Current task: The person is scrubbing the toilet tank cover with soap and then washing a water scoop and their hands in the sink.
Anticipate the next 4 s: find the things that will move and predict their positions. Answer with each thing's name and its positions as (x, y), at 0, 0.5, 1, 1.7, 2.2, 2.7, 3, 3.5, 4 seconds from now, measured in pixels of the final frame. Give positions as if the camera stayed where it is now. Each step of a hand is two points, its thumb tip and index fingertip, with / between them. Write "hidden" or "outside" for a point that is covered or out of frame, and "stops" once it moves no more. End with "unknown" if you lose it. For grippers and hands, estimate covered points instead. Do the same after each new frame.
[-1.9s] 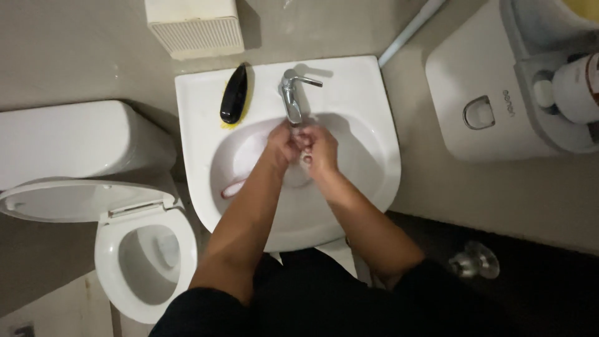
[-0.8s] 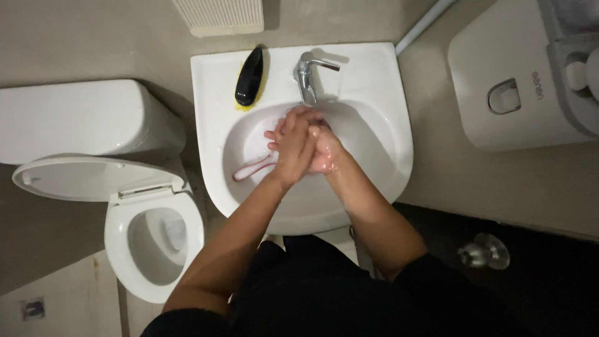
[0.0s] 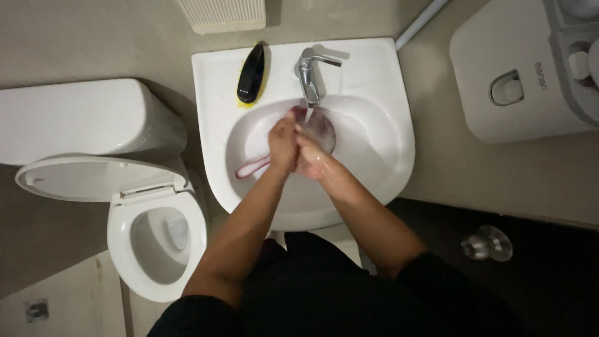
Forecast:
left hand: (291, 117)/(298, 129) (280, 126)/(284, 132) (282, 127)/(291, 125) (282, 139)/(286, 135) (280, 144)/(291, 134) (293, 131)/(298, 134) (287, 135)/(294, 134) (286, 142)/(284, 146) (291, 146)/(288, 152)
right hand: (294, 128)/(280, 133) (306, 104)/(301, 105) (286, 107)/(288, 125) (296, 127)/(292, 131) (296, 119)/(292, 121) (248, 157)/(258, 160) (279, 134)/(279, 139) (307, 110)/(303, 110) (273, 142)/(271, 148)

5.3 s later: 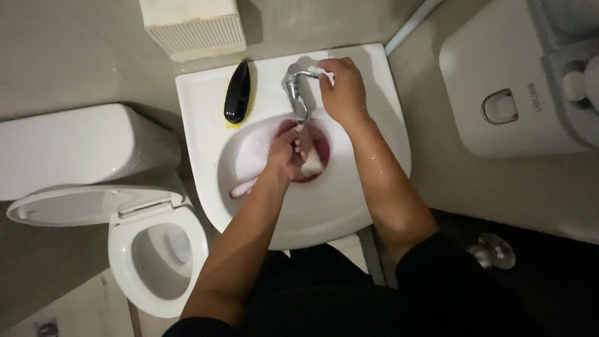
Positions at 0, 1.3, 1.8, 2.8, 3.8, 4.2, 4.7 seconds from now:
red plastic water scoop: (300, 153) (306, 130) (302, 130) (303, 129) (293, 131) (287, 132) (244, 152)
small white sponge: (312, 162) (297, 122) (306, 124) (304, 131) (303, 123) (308, 117) (258, 136)
chrome faucet lever: (313, 74) (301, 67) stops
left hand: (297, 130)/(296, 126) (294, 150)/(273, 148) (298, 160)/(276, 146) (299, 158)/(277, 146) (295, 160)/(271, 144) (302, 163)/(286, 161) (279, 184)/(263, 187)
right hand: (323, 77)/(320, 65) (295, 150)/(291, 124) (302, 116)/(303, 116) (296, 142)/(298, 124) (296, 130)/(300, 117) (293, 118)/(294, 119) (241, 139)/(245, 134)

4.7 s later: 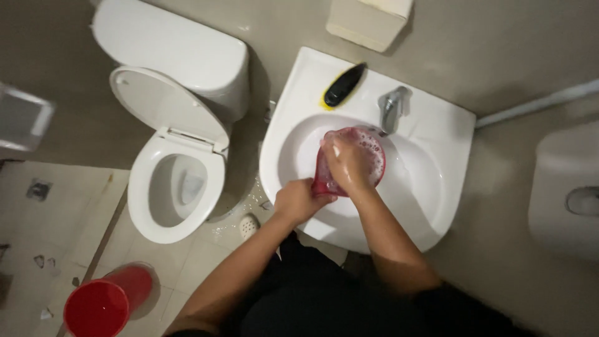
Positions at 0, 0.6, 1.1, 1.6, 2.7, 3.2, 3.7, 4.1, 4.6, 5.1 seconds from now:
red plastic water scoop: (350, 162) (233, 153) (108, 183) (13, 206) outside outside outside outside (4, 180) (4, 179)
small white sponge: (336, 150) (221, 167) (139, 169) (124, 160) (161, 163) (159, 158) (169, 148) (128, 182) hidden hidden
left hand: (335, 200)/(316, 194) (236, 203)/(219, 201) (122, 225)/(108, 229) (30, 243)/(24, 252) outside outside outside outside (15, 225)/outside (18, 225)/outside
right hand: (324, 144)/(326, 142) (206, 170)/(217, 166) (121, 162)/(128, 169) (111, 145)/(117, 151) (155, 148)/(160, 155) (151, 140)/(156, 147) (163, 131)/(163, 135) (115, 167)/(116, 164) (74, 165)/(63, 168) (51, 155)/(39, 159)

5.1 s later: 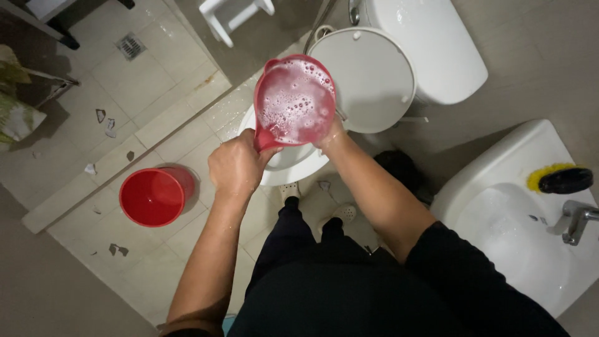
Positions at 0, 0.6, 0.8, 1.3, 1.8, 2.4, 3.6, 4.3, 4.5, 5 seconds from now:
red plastic water scoop: (295, 101) (292, 102) (292, 100) (294, 99) (299, 100) (298, 88) (298, 76) (308, 87) (304, 94) (304, 92)
small white sponge: hidden hidden hidden hidden hidden hidden (347, 119) (326, 141) (316, 146) (313, 147)
left hand: (282, 151)/(254, 147) (279, 151)/(250, 147) (279, 150)/(250, 147) (279, 150)/(248, 148) (281, 149)/(249, 148) (286, 147)/(253, 140) (285, 144)/(253, 136) stops
right hand: (314, 90)/(294, 83) (302, 88)/(286, 81) (298, 88)/(283, 80) (302, 81)/(287, 73) (299, 89)/(282, 75) (313, 92)/(303, 82) (361, 78)/(351, 93) (331, 108)/(321, 109) (326, 106)/(314, 109) (321, 97)/(306, 103)

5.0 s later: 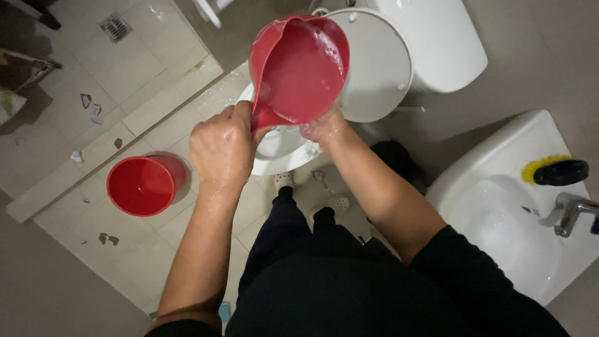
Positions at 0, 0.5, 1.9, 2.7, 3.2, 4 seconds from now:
red plastic water scoop: (299, 72) (299, 68) (369, 142) outside outside outside
small white sponge: (310, 131) hidden (400, 115) (545, 252) (548, 261) outside
chrome faucet lever: (578, 205) (578, 205) (578, 205) (578, 205) (578, 205) outside
left hand: (274, 128)/(247, 118) (275, 126)/(247, 116) (314, 165)/(288, 159) (482, 279)/(463, 256) (490, 267)/(471, 243) (522, 241)/(529, 223)
right hand: (318, 77)/(302, 85) (310, 77)/(298, 82) (373, 98)/(376, 91) (481, 242)/(503, 227) (506, 240)/(523, 234) outside

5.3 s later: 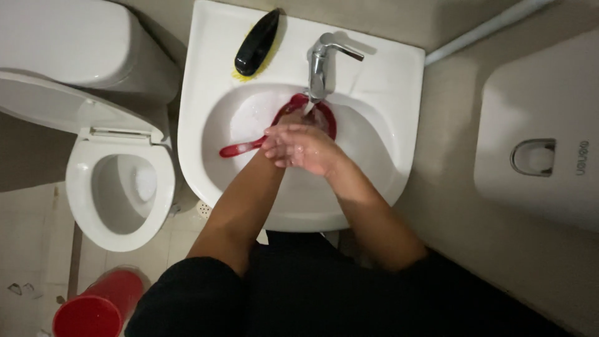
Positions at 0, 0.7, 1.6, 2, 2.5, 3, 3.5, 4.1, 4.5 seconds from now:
left hand: (304, 108)/(317, 113) (334, 114)/(341, 116) (297, 104)/(306, 106) (290, 108)/(302, 103) (295, 108)/(306, 103) (294, 115)/(301, 112) (306, 94)/(315, 98) (355, 128)/(357, 129) (295, 116)/(301, 112)
right hand: (287, 128)/(273, 130) (306, 95)/(301, 99) (309, 108)/(304, 118) (322, 99)/(312, 92) (291, 109)/(281, 112) (319, 90)/(314, 92) (316, 111)/(316, 112) (307, 87)/(303, 96) (307, 84)/(306, 92)

